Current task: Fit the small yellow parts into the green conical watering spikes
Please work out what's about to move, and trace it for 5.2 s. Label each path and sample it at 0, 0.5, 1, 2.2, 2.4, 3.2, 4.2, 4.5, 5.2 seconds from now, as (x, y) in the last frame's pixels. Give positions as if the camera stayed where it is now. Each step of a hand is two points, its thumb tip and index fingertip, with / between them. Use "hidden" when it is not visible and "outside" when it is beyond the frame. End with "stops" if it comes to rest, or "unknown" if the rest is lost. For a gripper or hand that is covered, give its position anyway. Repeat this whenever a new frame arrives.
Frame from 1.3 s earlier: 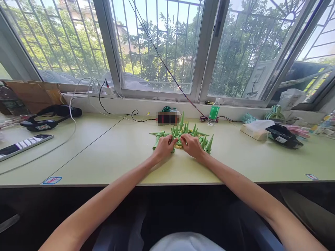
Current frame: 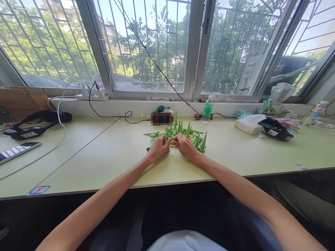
left hand: (171, 138)/(169, 143) (172, 135)/(168, 141) (171, 134)/(169, 141) (174, 139)/(171, 138) (174, 139)/(171, 137) (172, 141)/(171, 138) (173, 143)/(172, 142) (171, 141)/(170, 141) (173, 145)/(172, 143)

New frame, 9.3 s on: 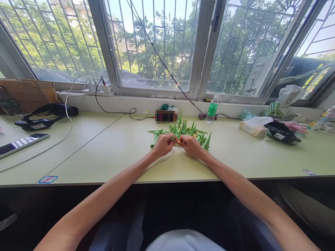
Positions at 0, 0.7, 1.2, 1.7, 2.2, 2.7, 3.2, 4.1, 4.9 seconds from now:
green conical watering spike: (172, 139) (172, 140) (171, 137) (168, 135) (167, 136) (168, 137) (168, 136) (162, 120) (165, 126)
small yellow valve part: (178, 141) (177, 142) (177, 138) (171, 140) hidden hidden hidden (165, 120) hidden
left hand: (177, 140)/(177, 143) (176, 141)/(176, 144) (175, 137)/(175, 139) (172, 137)/(170, 137) (170, 140)/(170, 135) (170, 141)/(170, 136) (171, 139)/(171, 137) (166, 119)/(164, 123) (167, 125)/(164, 125)

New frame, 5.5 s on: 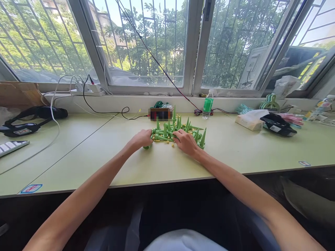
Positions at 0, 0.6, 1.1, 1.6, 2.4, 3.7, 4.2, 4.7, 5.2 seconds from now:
green conical watering spike: (147, 143) (152, 138) (164, 136) (164, 138) (166, 142) stops
small yellow valve part: hidden hidden hidden (179, 128) (171, 136) (174, 139) (173, 140) (172, 138) (170, 139)
left hand: (151, 141)/(151, 138) (159, 133)/(157, 128) (167, 137)/(163, 139) (168, 141)/(162, 143) (170, 145)/(166, 147) (172, 145)/(171, 145) (170, 143)/(169, 144) (170, 143)/(166, 146) (171, 141)/(164, 144)
right hand: (174, 138)/(173, 135) (177, 135)/(177, 126) (178, 133)/(176, 126) (179, 131)/(177, 126) (173, 136)/(169, 129) (179, 141)/(173, 140) (176, 142)/(174, 142) (173, 140)/(173, 139) (171, 142)/(170, 141)

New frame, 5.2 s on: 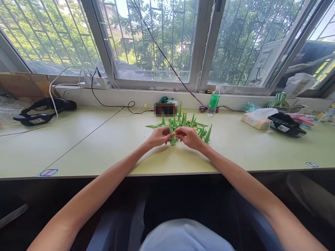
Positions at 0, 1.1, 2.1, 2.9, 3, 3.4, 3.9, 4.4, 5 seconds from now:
left hand: (176, 135)/(169, 137) (175, 129)/(167, 134) (175, 130)/(168, 134) (175, 131)/(168, 135) (175, 130)/(168, 134) (174, 127)/(168, 132) (176, 133)/(170, 136) (177, 135)/(171, 137) (176, 136)/(171, 137)
right hand: (176, 136)/(175, 135) (175, 135)/(175, 135) (175, 136)/(175, 134) (176, 135)/(178, 140) (175, 136)/(175, 137) (175, 136)/(174, 134) (176, 136)/(180, 141) (177, 134)/(179, 139) (177, 133)/(177, 136)

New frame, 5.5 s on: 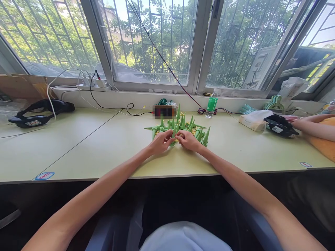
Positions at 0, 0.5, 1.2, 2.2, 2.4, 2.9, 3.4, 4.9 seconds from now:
left hand: (176, 139)/(172, 141) (173, 132)/(171, 132) (174, 136)/(170, 137) (176, 133)/(172, 135) (177, 134)/(174, 136) (175, 133)/(172, 135) (169, 126)/(172, 132) (179, 138)/(173, 137)
right hand: (176, 136)/(177, 139) (173, 137)/(174, 137) (176, 137)/(179, 143) (174, 135)/(180, 143) (174, 133)/(181, 145) (175, 132)/(181, 143) (177, 129)/(182, 141) (179, 128)/(184, 141)

